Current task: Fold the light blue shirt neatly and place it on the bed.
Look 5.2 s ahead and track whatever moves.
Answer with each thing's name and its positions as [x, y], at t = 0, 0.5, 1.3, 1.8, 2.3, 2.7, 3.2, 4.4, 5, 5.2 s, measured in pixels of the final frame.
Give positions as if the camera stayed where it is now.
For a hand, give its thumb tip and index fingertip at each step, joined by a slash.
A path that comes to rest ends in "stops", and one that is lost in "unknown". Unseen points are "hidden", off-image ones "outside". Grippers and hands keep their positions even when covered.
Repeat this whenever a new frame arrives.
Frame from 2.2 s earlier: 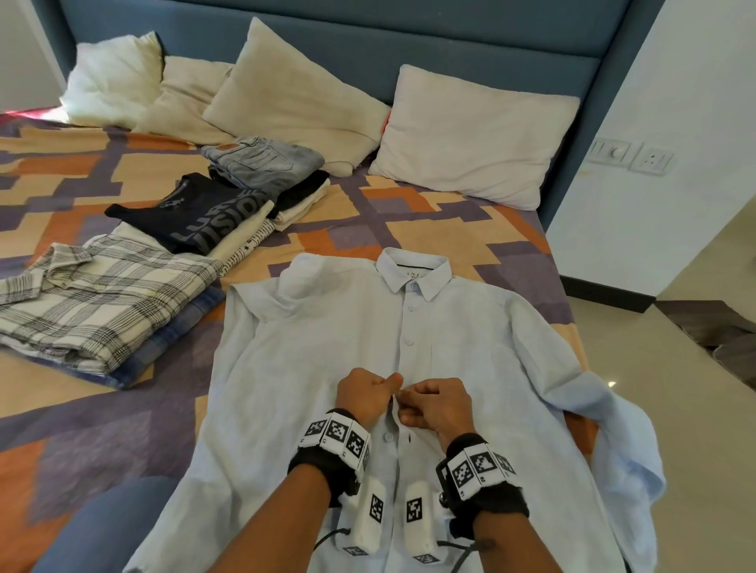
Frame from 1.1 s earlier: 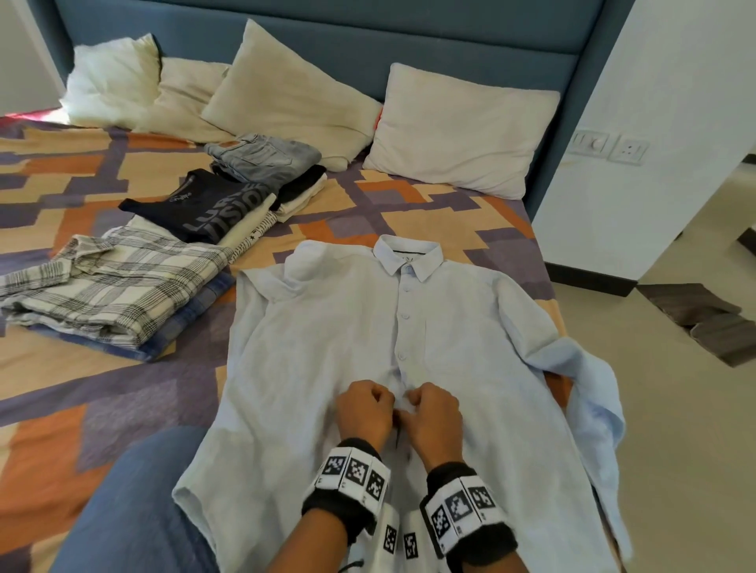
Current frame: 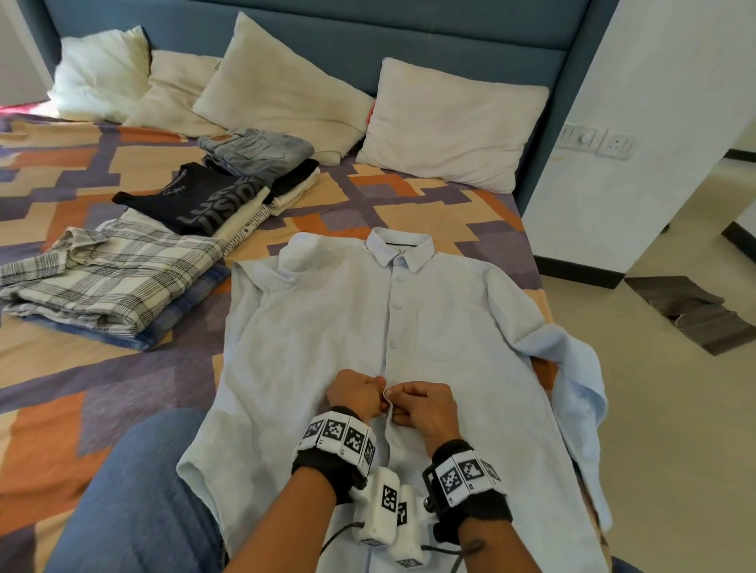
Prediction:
light blue button-up shirt: [387, 384] [389, 384] [388, 383] [388, 375] [393, 347] [393, 352] [392, 360] stops
left hand: [382, 378]/[387, 398] [385, 384]/[378, 403] [289, 317]/[261, 314] [267, 300]/[263, 302] [346, 308]/[350, 303] [388, 386]/[382, 399] [389, 382]/[386, 399] [397, 381]/[387, 400] [380, 399]/[381, 405] [382, 391]/[385, 405]
right hand: [388, 393]/[389, 395] [392, 382]/[392, 396] [488, 356]/[495, 365] [504, 342]/[519, 345] [463, 327]/[479, 312] [392, 393]/[400, 396] [400, 387]/[392, 402] [391, 403]/[395, 387] [398, 397]/[395, 387] [403, 399]/[399, 380]

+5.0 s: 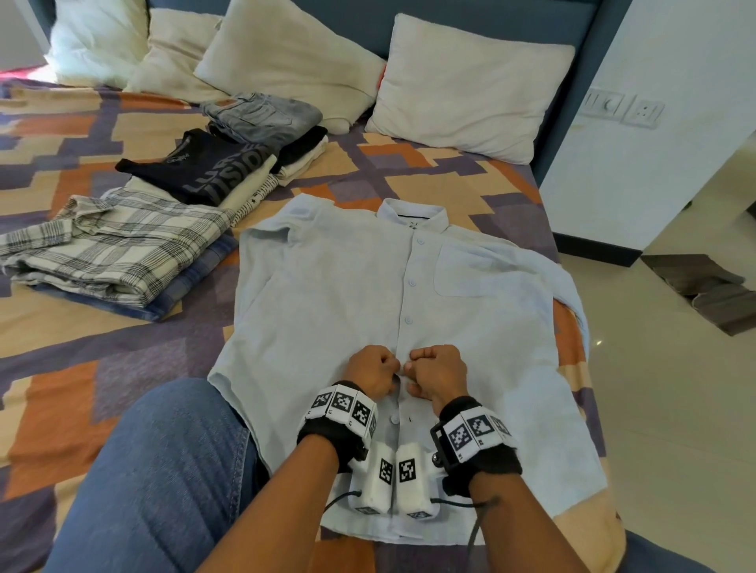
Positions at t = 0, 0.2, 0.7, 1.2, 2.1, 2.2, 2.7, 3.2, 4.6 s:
light blue button-up shirt: [403, 336] [404, 335] [403, 341] [398, 370] [392, 368] [394, 367] [392, 368] [410, 382] [410, 382]
left hand: [392, 372]/[393, 379] [394, 364]/[398, 378] [394, 374]/[386, 378] [400, 421]/[394, 439] [393, 428]/[393, 425] [400, 413]/[393, 423] [385, 423]/[384, 388] [358, 325]/[341, 320] [361, 318]/[361, 301]
right hand: [411, 371]/[408, 361] [416, 373]/[411, 354] [408, 383]/[425, 373] [402, 427]/[411, 446] [399, 437]/[402, 423] [400, 439]/[404, 426] [404, 429]/[402, 418] [482, 372]/[482, 368] [467, 362]/[468, 333]

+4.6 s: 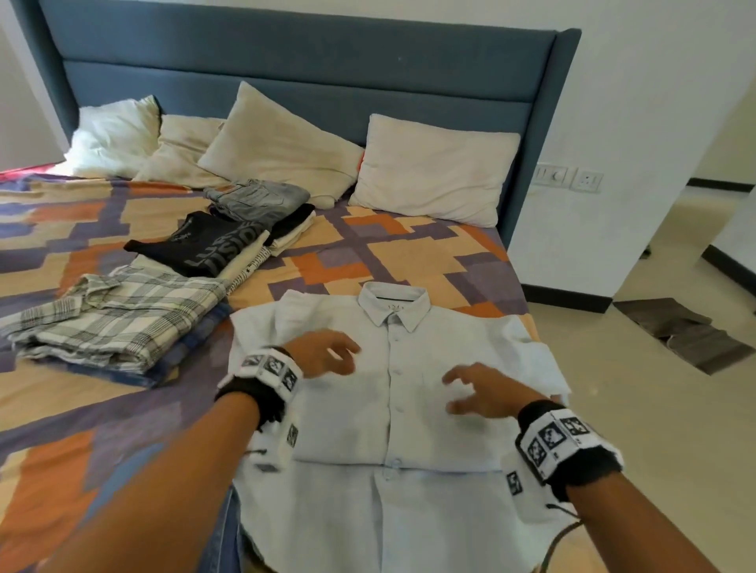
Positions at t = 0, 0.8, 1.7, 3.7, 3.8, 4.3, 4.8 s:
light blue button-up shirt: [393, 431] [391, 384] [495, 304] [300, 350] [313, 387] [376, 395] [322, 402]
left hand: [347, 374]/[347, 358] [335, 333]/[322, 314] [326, 231]/[308, 234] [152, 161]/[156, 166] [218, 213]/[205, 212] [263, 271]/[268, 269] [199, 290]/[221, 286]
right hand: [446, 410]/[446, 383] [456, 345]/[467, 336] [601, 285]/[608, 299] [472, 235]/[468, 255] [448, 230]/[449, 251] [482, 295]/[459, 265] [468, 374]/[459, 378]

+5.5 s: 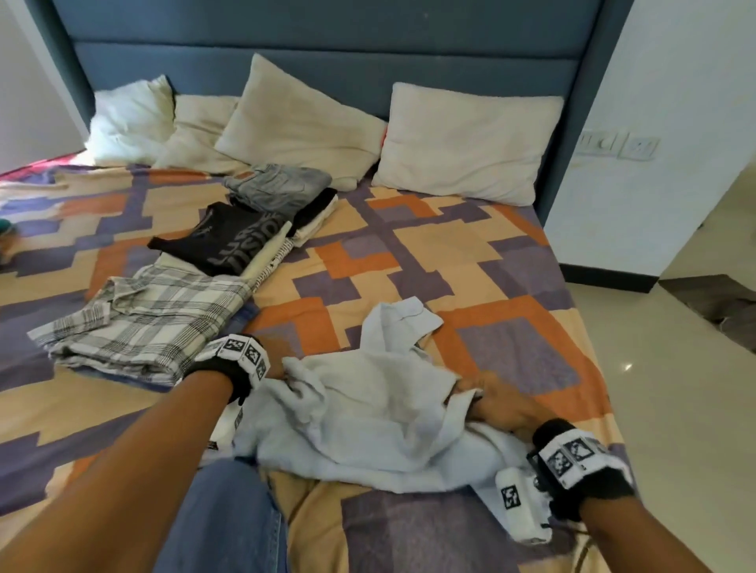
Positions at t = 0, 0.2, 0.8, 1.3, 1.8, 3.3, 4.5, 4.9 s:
light blue button-up shirt: [378, 413] [409, 278] [406, 280] [431, 364] [417, 367] [428, 343] [426, 364] [416, 368]
left hand: [289, 371]/[280, 354] [296, 220]/[298, 218] [218, 307]/[224, 318] [363, 419]/[374, 391] [447, 460]/[437, 412] [421, 301]/[414, 272] [281, 382]/[261, 393] [240, 414]/[229, 404]
right hand: [459, 415]/[456, 420] [527, 281]/[515, 281] [583, 344]/[562, 331] [587, 472]/[600, 475] [594, 472]/[616, 472] [528, 270]/[540, 275] [610, 482]/[626, 499] [648, 514]/[667, 517]

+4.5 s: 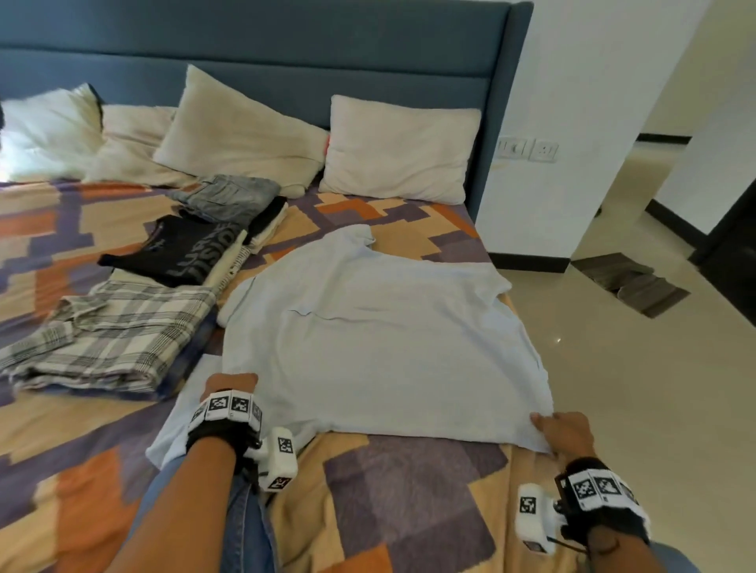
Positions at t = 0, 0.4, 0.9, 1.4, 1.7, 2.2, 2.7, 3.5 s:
light blue button-up shirt: [384, 343] [376, 346] [371, 355] [372, 351] [368, 350] [378, 347] [380, 349] [400, 303]
left hand: [258, 373]/[239, 387] [224, 404]/[211, 398] [238, 412]/[224, 405] [443, 413]/[408, 376] [436, 431]/[406, 383] [438, 432]/[407, 384] [360, 440]/[329, 388] [342, 296]/[338, 281]
right hand: [531, 415]/[543, 426] [557, 432]/[570, 433] [575, 434]/[573, 425] [538, 356]/[539, 352] [515, 343]/[527, 343] [528, 378]/[527, 372] [466, 425]/[467, 421] [528, 313]/[532, 320]

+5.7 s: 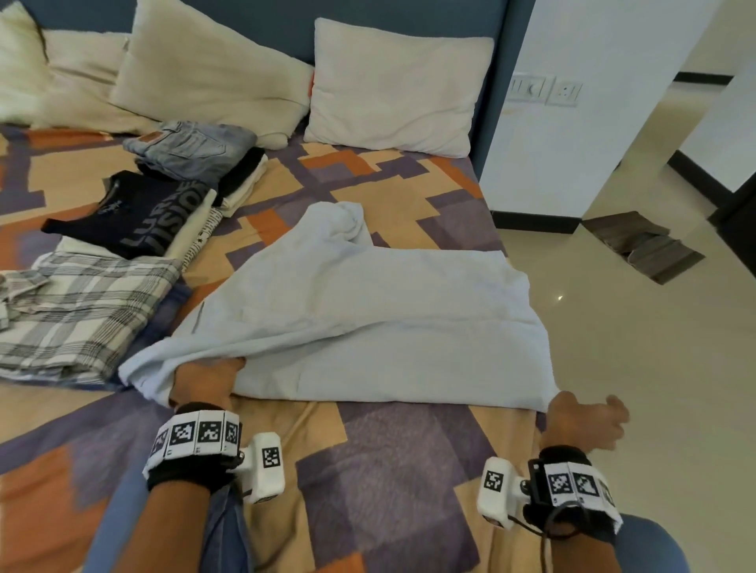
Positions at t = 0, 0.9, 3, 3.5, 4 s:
left hand: [241, 355]/[206, 360] [179, 297]/[178, 303] [259, 335]/[273, 343] [220, 324]/[258, 346] [255, 353]/[257, 353]
right hand: [566, 406]/[601, 402] [345, 395]/[341, 392] [527, 382]/[518, 391] [527, 309]/[516, 314] [541, 368]/[543, 380]

